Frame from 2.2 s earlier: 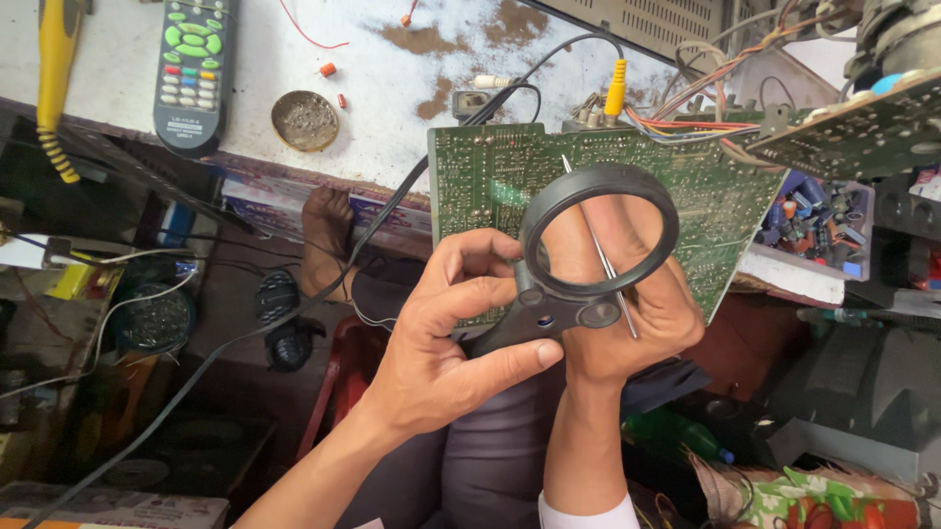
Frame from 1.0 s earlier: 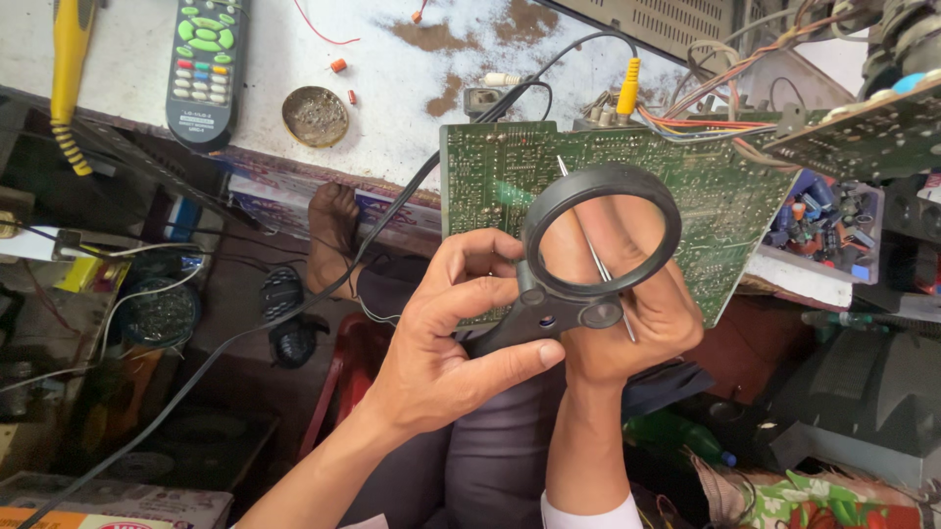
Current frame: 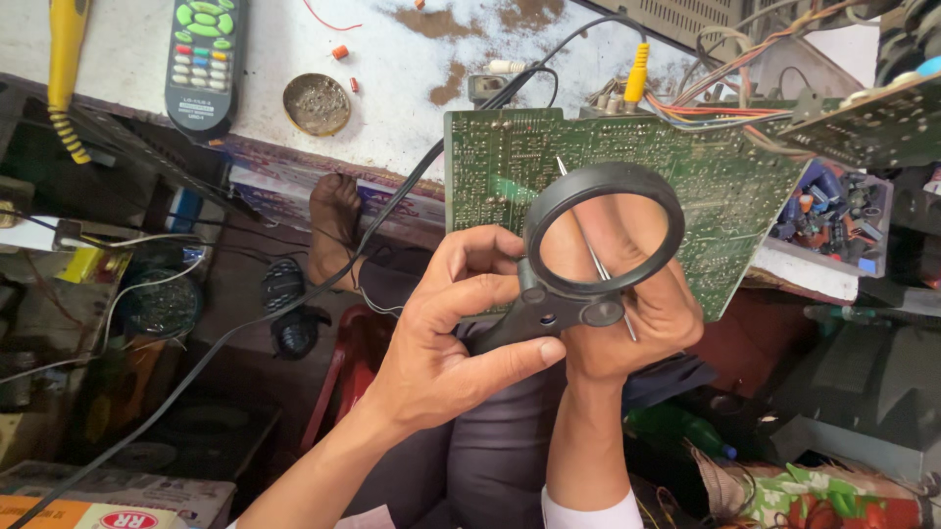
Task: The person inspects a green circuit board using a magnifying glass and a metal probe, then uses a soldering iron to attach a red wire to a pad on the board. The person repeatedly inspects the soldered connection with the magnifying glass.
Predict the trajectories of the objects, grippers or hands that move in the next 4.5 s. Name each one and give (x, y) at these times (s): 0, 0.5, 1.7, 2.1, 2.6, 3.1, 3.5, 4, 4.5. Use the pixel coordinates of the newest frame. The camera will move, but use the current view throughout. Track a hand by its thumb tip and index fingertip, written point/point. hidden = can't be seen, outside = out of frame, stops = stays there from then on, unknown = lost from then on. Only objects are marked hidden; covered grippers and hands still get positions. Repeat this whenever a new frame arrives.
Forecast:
black magnifying glass: (575, 279) (573, 281) (434, 243) (186, 243) (178, 277) (215, 293) (211, 300) (235, 295) (241, 297)
metal tweezers: (598, 256) (599, 255) (591, 241) (596, 244) (327, 372) (403, 106) (379, 36) (366, 34) (356, 32)
left hand: (550, 362)/(544, 298) (549, 364)/(543, 299) (446, 313)/(431, 288) (239, 297)/(233, 283) (230, 320)/(229, 315) (255, 337)/(252, 324) (250, 345)/(251, 335) (270, 344)/(268, 332) (275, 343)/(274, 328)
right hand: (570, 234)/(603, 203) (575, 236)/(607, 202) (576, 214)/(589, 212) (579, 213)/(595, 215) (278, 328)/(271, 301) (390, 119)/(395, 115) (376, 64)/(380, 70) (366, 63)/(380, 77) (372, 66)/(370, 65)

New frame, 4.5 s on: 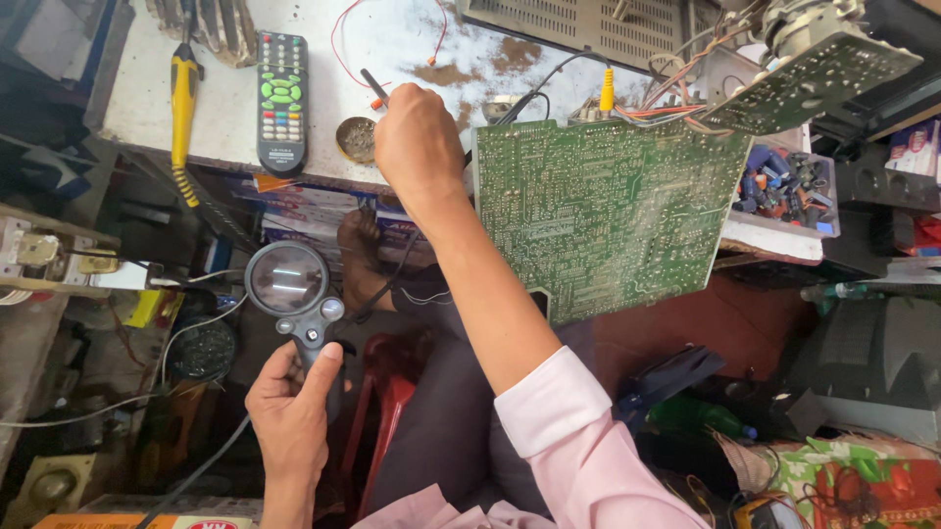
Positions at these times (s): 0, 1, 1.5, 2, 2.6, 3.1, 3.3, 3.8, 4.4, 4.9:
black magnifying glass: (300, 313) (528, 243) (555, 244) (549, 245) (556, 251) (551, 245) stops
metal tweezers: (378, 88) (663, 230) (647, 223) (641, 221) (647, 213) (640, 194) stops
left hand: (332, 350)/(328, 339) (523, 309)/(509, 275) (551, 306)/(539, 268) stops
right hand: (392, 113)/(389, 112) (608, 194)/(607, 187) (597, 185)/(588, 187) (572, 190)/(580, 188) (571, 190)/(581, 189) (555, 176)/(571, 182) (564, 178)/(572, 197) (559, 179)/(570, 206) stops

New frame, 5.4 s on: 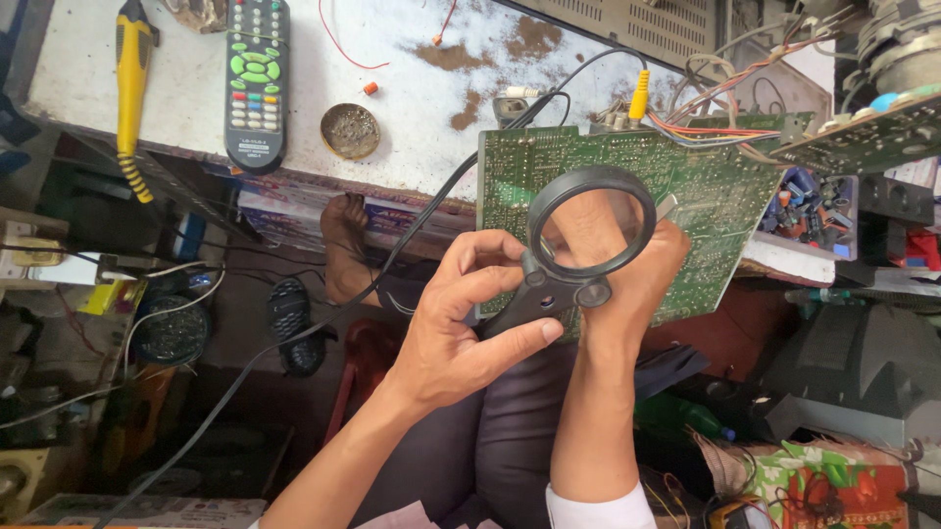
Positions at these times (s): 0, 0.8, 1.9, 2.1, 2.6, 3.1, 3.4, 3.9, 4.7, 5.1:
black magnifying glass: (565, 275) (563, 272) (393, 140) (395, 134) (437, 131) (505, 150) stops
metal tweezers: (662, 212) (660, 207) (636, 211) (639, 205) (638, 194) (630, 198) (579, 338) (559, 387) (549, 389) (548, 391)
red RCA plug with cable: hidden hidden hidden hidden hidden hidden hidden hidden (598, 71) (583, 91)
left hand: (551, 337)/(545, 291) (551, 336)/(543, 290) (410, 213)/(401, 198) (421, 182)/(398, 175) (461, 161)/(425, 155) (382, 211)/(379, 197) (500, 102)/(504, 75) (538, 76)/(532, 69) (591, 57)/(587, 38) (585, 67)/(589, 63)
right hand: (580, 192)/(582, 218) (575, 178)/(582, 213) (566, 173)/(571, 167) (568, 171)/(577, 167) (569, 162)/(574, 163) (571, 166)/(574, 165) (507, 334)/(506, 326) (505, 398)/(502, 398) (497, 404)/(494, 403) (498, 405)/(495, 405)

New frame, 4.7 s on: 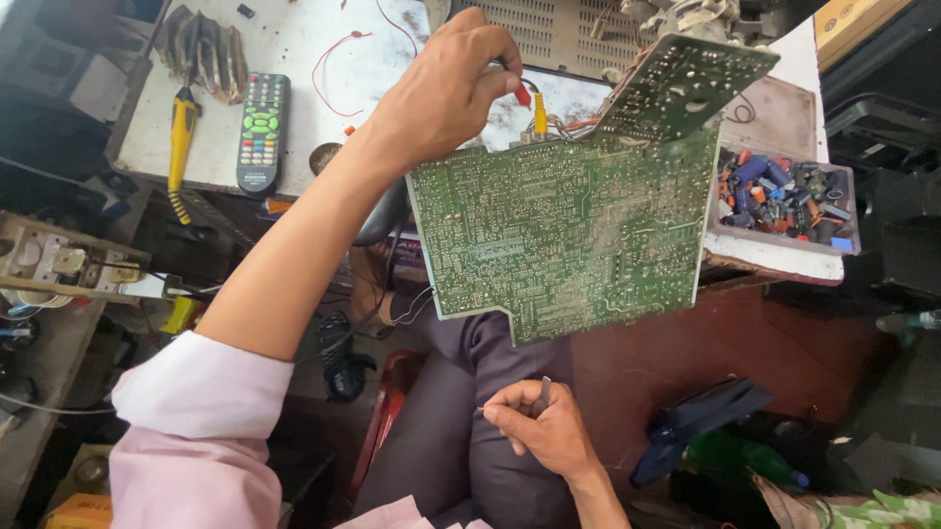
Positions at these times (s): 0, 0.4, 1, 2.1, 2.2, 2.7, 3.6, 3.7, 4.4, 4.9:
metal tweezers: (543, 398) (542, 400) (570, 396) (599, 385) (599, 386) (572, 377) (437, 409) (454, 425) (472, 406) (472, 406)
red RCA plug with cable: (522, 94) (519, 113) (527, 115) (533, 121) (530, 121) (528, 114) stops
left hand: (518, 85)/(512, 70) (521, 94)/(523, 90) (530, 94)/(534, 89) (534, 105)/(534, 90) (531, 105)/(532, 92) (505, 357)/(482, 292) (439, 428)/(451, 401) (456, 447)/(468, 427) (487, 434)/(491, 414) (488, 435)/(490, 416)
right hand: (491, 411)/(489, 411) (491, 412)/(490, 413) (537, 367)/(532, 365) (576, 349)/(572, 346) (575, 353)/(572, 349) (557, 346)/(548, 339) (514, 297)/(515, 292) (514, 244)/(521, 236) (494, 200)/(504, 192) (495, 196)/(505, 188)

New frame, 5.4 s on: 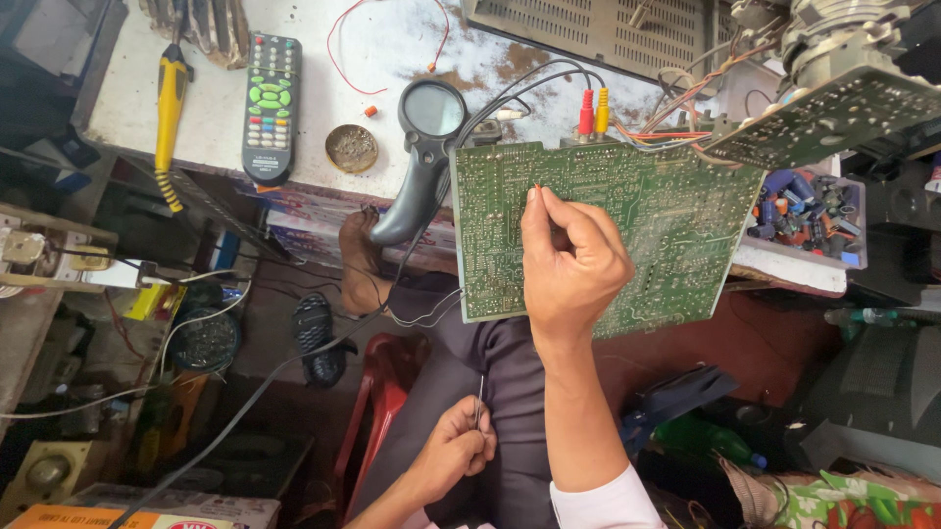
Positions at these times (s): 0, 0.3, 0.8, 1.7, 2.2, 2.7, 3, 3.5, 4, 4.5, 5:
metal tweezers: (479, 406) (478, 405) (479, 406) (478, 405) (478, 405) (479, 404) (479, 401) (477, 402) (482, 404) (480, 398) (464, 392)
left hand: (494, 434)/(497, 418) (494, 433)/(497, 417) (495, 434)/(497, 416) (493, 434)/(495, 417) (494, 434)/(497, 418) (493, 434)/(496, 417) (492, 433)/(494, 418) (494, 432)/(495, 416) (500, 430)/(499, 416) (504, 419)/(503, 404) (482, 408)/(487, 393)
right hand: (534, 194)/(545, 188) (535, 194)/(546, 188) (534, 195)/(544, 190) (537, 193)/(546, 189) (537, 191)/(544, 186) (538, 187)/(548, 187) (537, 183)/(546, 186) (535, 180)/(546, 183) (483, 143)/(492, 146) (377, 74)/(371, 73) (339, 165)/(343, 159)

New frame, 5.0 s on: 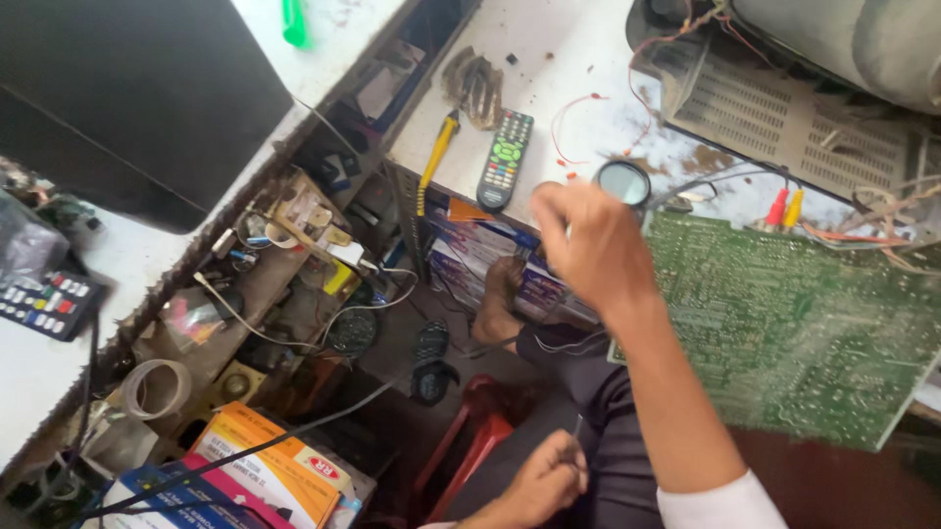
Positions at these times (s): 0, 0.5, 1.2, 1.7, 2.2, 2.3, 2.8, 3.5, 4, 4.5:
metal tweezers: (575, 438) (528, 341) hidden hidden (546, 87) stops
yellow soldering iron: (443, 141) (443, 141) (443, 141) (443, 141) (443, 141) (443, 141) (443, 141) outside outside outside
thin red wire: (554, 122) (554, 122) (554, 122) hidden hidden hidden (313, 369) hidden hidden hidden
left hand: (589, 461)/(597, 448) (527, 365)/(535, 347) unknown
right hand: (542, 209)/(544, 206) (550, 387)/(561, 363) (586, 481)/(587, 472) (581, 469)/(582, 461) (501, 290)/(485, 259) (468, 240)/(452, 212) (430, 186)/(421, 157) outside outside outside

